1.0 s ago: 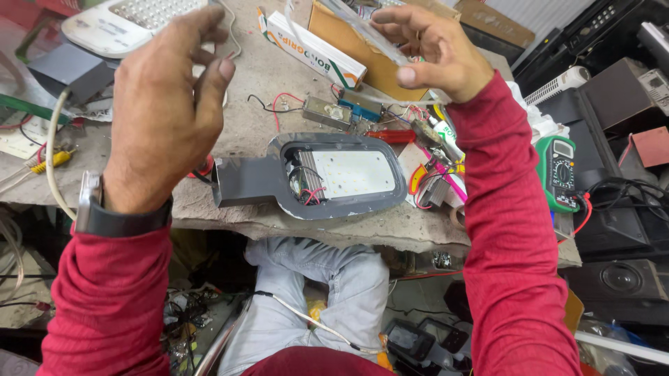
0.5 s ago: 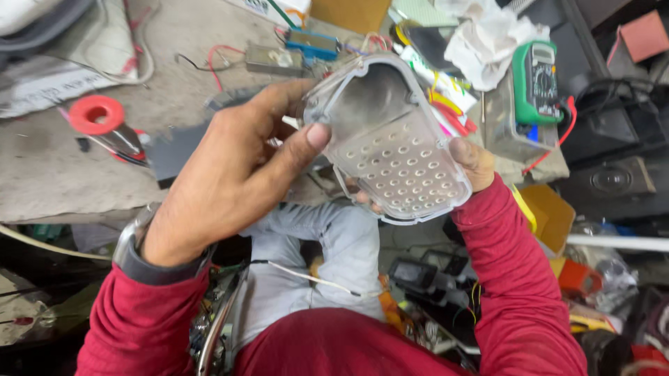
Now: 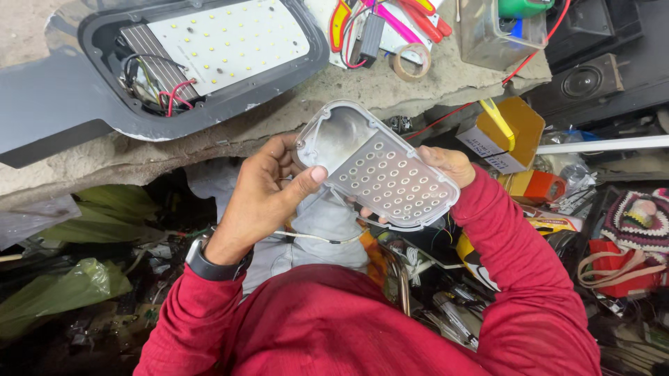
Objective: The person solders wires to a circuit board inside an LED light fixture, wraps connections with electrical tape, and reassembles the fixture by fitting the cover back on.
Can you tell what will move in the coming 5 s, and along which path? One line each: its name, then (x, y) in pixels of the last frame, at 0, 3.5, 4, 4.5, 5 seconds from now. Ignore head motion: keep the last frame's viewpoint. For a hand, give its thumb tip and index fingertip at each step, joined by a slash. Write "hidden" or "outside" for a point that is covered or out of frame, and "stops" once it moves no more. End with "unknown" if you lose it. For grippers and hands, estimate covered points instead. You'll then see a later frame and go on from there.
clear plastic LED lens cover: (376, 167) (320, 215) (330, 220) (327, 225) (321, 227)
white cloth: hidden hidden (301, 264) (398, 250) (392, 288)
left hand: (326, 171)/(319, 138) (309, 196)/(321, 173) (283, 194)/(341, 199) (303, 174)/(346, 162) (295, 182)/(334, 171)

